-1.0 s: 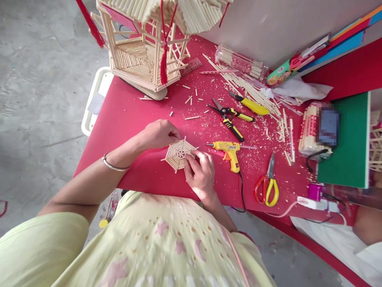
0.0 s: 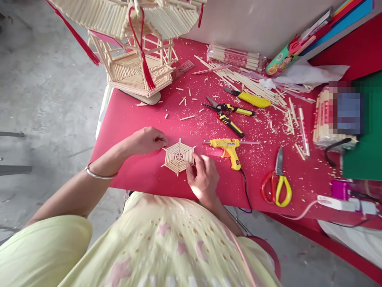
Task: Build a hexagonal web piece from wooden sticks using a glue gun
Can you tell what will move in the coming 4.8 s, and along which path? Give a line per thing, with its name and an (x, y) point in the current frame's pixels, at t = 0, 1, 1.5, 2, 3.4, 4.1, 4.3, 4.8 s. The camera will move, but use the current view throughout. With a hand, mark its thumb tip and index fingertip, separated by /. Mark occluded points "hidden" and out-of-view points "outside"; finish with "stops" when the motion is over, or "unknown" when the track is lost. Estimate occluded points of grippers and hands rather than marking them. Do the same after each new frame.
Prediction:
left hand: (165, 145)/(164, 148) (169, 143)/(167, 146) (178, 146)/(177, 150) stops
right hand: (189, 164)/(193, 154) (190, 158)/(192, 162) (189, 158)/(192, 163) stops

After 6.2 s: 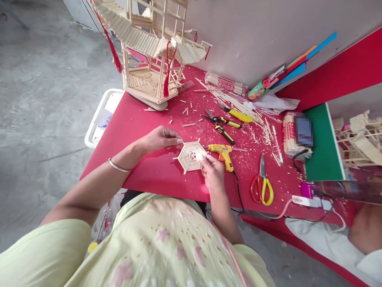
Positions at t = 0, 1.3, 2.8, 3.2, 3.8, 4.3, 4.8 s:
hexagonal wooden stick web: (192, 155) (192, 150) (189, 144) (189, 146) (188, 147) (188, 148) (184, 151)
left hand: (184, 142)/(183, 145) (182, 134)/(185, 136) (187, 142)/(186, 141) (187, 143)/(185, 143) (188, 142)/(188, 143) (189, 143)/(189, 144) (185, 145)/(177, 148)
right hand: (200, 156)/(198, 155) (202, 157)/(198, 159) (205, 157)/(196, 163) (211, 159)/(203, 165) (203, 159)/(200, 156) (200, 160)/(198, 160) (194, 160)/(194, 169)

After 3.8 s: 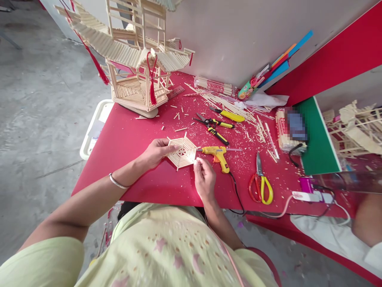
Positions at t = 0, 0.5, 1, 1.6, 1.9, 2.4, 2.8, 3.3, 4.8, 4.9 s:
hexagonal wooden stick web: (181, 151) (182, 153) (178, 156) (173, 160) stops
short wooden stick: (180, 129) (180, 129) (180, 129) (180, 129) (180, 129) (180, 129) (179, 131) (171, 146) (166, 142) (165, 144)
left hand: (180, 148)/(180, 148) (180, 149)/(181, 149) (177, 151)/(170, 154) (160, 136)/(161, 138) (161, 134)/(163, 135) (159, 132)/(162, 133) (160, 133)/(164, 135) (166, 143)/(166, 145) (164, 140)/(160, 147) (166, 140)/(161, 149)
right hand: (196, 164)/(194, 160) (193, 164)/(192, 164) (188, 165)/(189, 174) (191, 167)/(188, 167) (191, 137)/(189, 139) (177, 116)/(177, 115) (185, 133)/(183, 134) (177, 144)/(173, 148) (172, 143)/(169, 143) (172, 144)/(169, 145)

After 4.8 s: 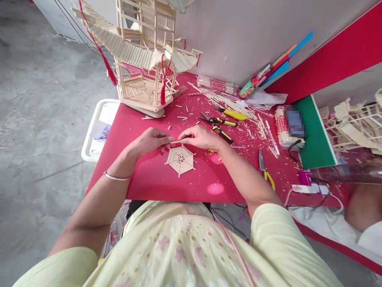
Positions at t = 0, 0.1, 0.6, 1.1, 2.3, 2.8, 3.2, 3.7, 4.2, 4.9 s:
short wooden stick: (175, 142) (175, 144) (177, 143) (179, 141) (178, 146) (177, 137) (183, 136) (177, 128) stops
black and yellow snips: (215, 124) (215, 124) (215, 124) (215, 124) (215, 124) (215, 124) (217, 123) (201, 126) (193, 131) (197, 125)
left hand: (175, 140)/(170, 146) (177, 140)/(171, 149) (179, 143)/(175, 143) (182, 141)/(180, 139) (176, 148)/(176, 149) (182, 140)/(181, 137) (186, 136)/(184, 139) (183, 128)/(180, 129) stops
right hand: (182, 142)/(178, 142) (181, 143)/(178, 144) (194, 136)/(190, 134) (228, 149)/(223, 146) (194, 165)/(190, 162) (210, 153)/(205, 146) (222, 134)/(223, 117) (207, 137)/(205, 129) (201, 142)/(200, 129) (202, 137)/(203, 129)

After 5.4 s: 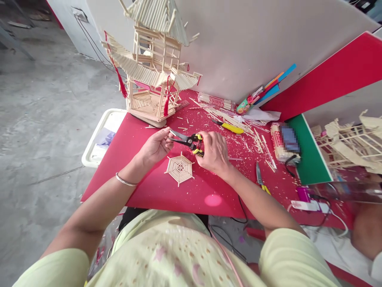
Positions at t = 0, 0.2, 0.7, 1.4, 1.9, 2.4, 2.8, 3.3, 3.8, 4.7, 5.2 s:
short wooden stick: (170, 134) (171, 133) (168, 131) (170, 132) (169, 132) (168, 128) (167, 128) (172, 131) (175, 149) (176, 155) (175, 157)
black and yellow snips: (192, 141) (191, 139) (187, 135) (189, 135) (191, 135) (186, 137) (183, 137) (187, 138) (210, 131) stops
left hand: (171, 129)/(168, 132) (171, 130)/(168, 133) (170, 134)/(167, 133) (170, 135)/(169, 134) (169, 133)/(167, 132) (169, 131)/(165, 128) (169, 131)/(164, 129) (170, 134)/(167, 131) (179, 149)/(177, 145) (177, 155)/(176, 157) (173, 155)/(174, 158)
right hand: (197, 152)/(200, 134) (195, 149)/(200, 131) (192, 142)/(197, 128) (194, 143)/(198, 132) (196, 144)/(199, 130) (190, 151)/(191, 137) (187, 150)/(188, 135) (190, 149)/(192, 141) (208, 137)/(217, 126) (195, 179)/(191, 171) (195, 179)/(190, 170)

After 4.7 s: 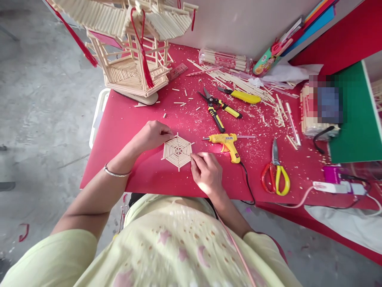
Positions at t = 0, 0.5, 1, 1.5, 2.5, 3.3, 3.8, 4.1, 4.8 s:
hexagonal wooden stick web: (178, 151) (177, 152) (177, 152) (176, 153) (175, 155) (176, 154) (177, 164) (187, 147) (182, 132)
short wooden stick: (171, 137) (170, 139) (170, 138) (166, 142) (161, 125) hidden hidden hidden hidden
left hand: (172, 137)/(172, 139) (167, 138)/(169, 141) (168, 139)/(170, 141) (167, 141)/(171, 140) (168, 133)/(169, 130) (166, 157)/(159, 157) (166, 154)/(162, 152) (171, 138)/(174, 142) (183, 133)/(182, 131)
right hand: (194, 163)/(190, 155) (194, 163)/(189, 154) (193, 163)/(188, 154) (193, 163)/(189, 154) (184, 168)/(187, 156) (183, 147)/(188, 146) (192, 166)/(191, 160) (206, 156)/(203, 151) (270, 175)/(286, 167)

